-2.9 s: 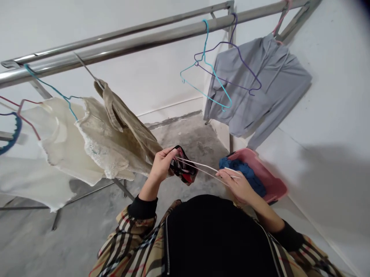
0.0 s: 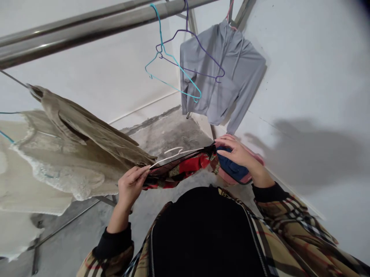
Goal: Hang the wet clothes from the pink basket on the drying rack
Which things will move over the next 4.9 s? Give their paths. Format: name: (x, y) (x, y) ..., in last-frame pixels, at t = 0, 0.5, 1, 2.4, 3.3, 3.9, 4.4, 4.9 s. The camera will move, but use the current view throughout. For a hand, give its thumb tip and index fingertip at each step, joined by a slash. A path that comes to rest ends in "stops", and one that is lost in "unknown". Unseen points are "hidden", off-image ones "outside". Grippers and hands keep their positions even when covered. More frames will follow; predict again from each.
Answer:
white wire hanger: (180, 155) (173, 142) (183, 140) (171, 138) (170, 150) (205, 157) (219, 159) (224, 160)
red and black patterned top: (182, 170) (183, 169) (190, 171) (172, 158) (169, 160) (195, 163) (193, 169) (195, 168)
left hand: (148, 171)/(151, 167) (146, 158)/(147, 155) (146, 160)/(147, 158) (196, 165)/(196, 159) (186, 167)/(187, 170) (189, 182)/(190, 178) (181, 175)/(176, 182) (188, 175)/(182, 184)
right hand: (218, 152)/(214, 143) (218, 143)/(215, 144) (228, 143)/(223, 143) (201, 165)/(196, 160) (195, 172)/(190, 169) (209, 138)/(210, 143) (229, 142)/(229, 142) (228, 145)/(230, 142)

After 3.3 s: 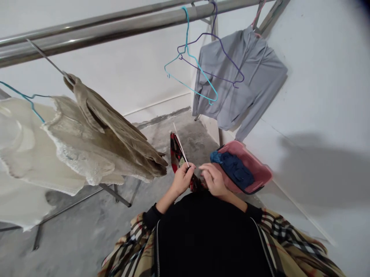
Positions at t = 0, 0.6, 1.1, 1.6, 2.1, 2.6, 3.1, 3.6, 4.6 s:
white wire hanger: (180, 148) (214, 159) (227, 163) (232, 165) (243, 175) (234, 175) (210, 168) (212, 168) (198, 164)
red and black patterned top: (178, 158) (204, 164) (201, 169) (202, 169) (191, 169) (179, 175) (187, 177) (183, 171) (193, 174)
left hand: (194, 166)/(195, 170) (195, 182)/(196, 178) (189, 174)/(183, 180) (196, 175)/(189, 183) (177, 164)/(175, 168) (179, 160)/(174, 158) (178, 161)/(176, 161) (170, 155)/(165, 155) (185, 164)/(190, 161)
right hand: (204, 172)/(198, 169) (221, 141)/(220, 146) (239, 148)/(240, 147) (238, 151)/(241, 147) (234, 164)/(229, 163) (238, 170)/(235, 171) (209, 165)/(205, 167) (222, 166)/(216, 169) (203, 163)/(200, 168)

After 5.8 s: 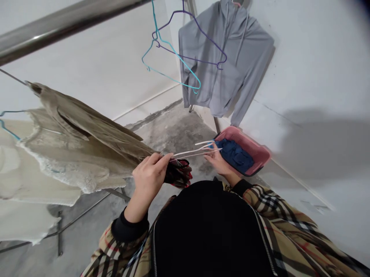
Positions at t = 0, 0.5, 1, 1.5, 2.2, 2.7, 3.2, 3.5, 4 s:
white wire hanger: (197, 152) (209, 159) (203, 160) (183, 156) (182, 156) (180, 156) (179, 150) (188, 141) (188, 128)
red and black patterned top: (178, 173) (184, 172) (187, 171) (187, 170) (189, 168) (189, 168) (192, 162) (199, 158) (200, 155)
left hand: (166, 160)/(172, 154) (173, 164)/(178, 158) (166, 169)/(171, 163) (157, 168)/(159, 163) (156, 169)/(158, 164) (160, 167)/(162, 164) (159, 159)/(160, 155) (149, 160)/(149, 155) (141, 164)/(138, 159)

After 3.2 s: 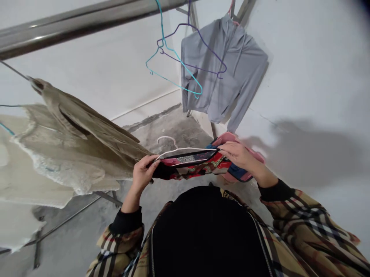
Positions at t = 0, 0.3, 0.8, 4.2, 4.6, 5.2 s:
white wire hanger: (179, 152) (188, 144) (189, 131) hidden (111, 61) (111, 61)
red and black patterned top: (190, 165) (196, 161) (196, 159) (139, 109) stops
blue blouse: (236, 170) (236, 170) hidden (230, 131) (212, 128) (197, 142)
left hand: (158, 160)/(159, 157) (148, 161)/(148, 157) (139, 165)/(136, 161) (209, 136)/(209, 135) (172, 133)/(170, 141) (174, 154)/(171, 148)
right hand: (220, 151)/(215, 151) (234, 146)/(226, 144) (233, 138)/(227, 135) (239, 145)/(234, 149) (213, 131)/(206, 128) (189, 118)/(183, 120)

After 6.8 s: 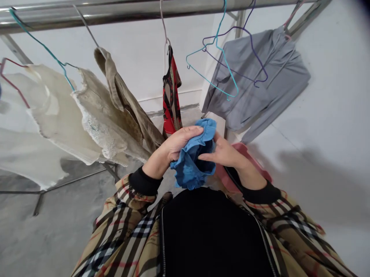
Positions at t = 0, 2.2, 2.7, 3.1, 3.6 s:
blue blouse: (195, 156) (187, 170) (194, 158) (199, 155) (202, 164)
turquoise hanger: (212, 66) (217, 54) (224, 161) (225, 164) (213, 164)
left hand: (199, 124)/(199, 124) (187, 151)/(177, 157) (188, 138)/(186, 140) (192, 142)/(191, 147) (210, 156)/(213, 157)
right hand: (202, 156)/(201, 127) (233, 82)/(226, 86) (241, 163)/(235, 163) (246, 166)/(237, 170) (220, 162)/(215, 169)

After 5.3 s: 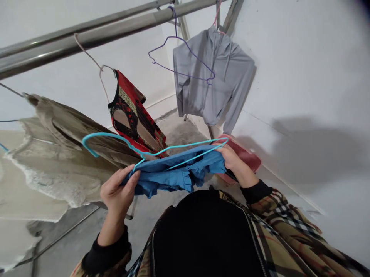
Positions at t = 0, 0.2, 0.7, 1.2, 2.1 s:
blue blouse: (176, 172) (176, 173) (176, 169) (174, 168) (207, 150)
turquoise hanger: (156, 156) (157, 157) (165, 156) (161, 153) (200, 91)
left hand: (138, 172)/(135, 166) (135, 172)/(133, 167) (140, 170)/(140, 164) (142, 164)/(142, 160) unknown
right hand: (211, 148)/(210, 148) (210, 148)/(209, 146) (207, 148)/(204, 147) (206, 149)/(203, 146) (230, 103)/(228, 111)

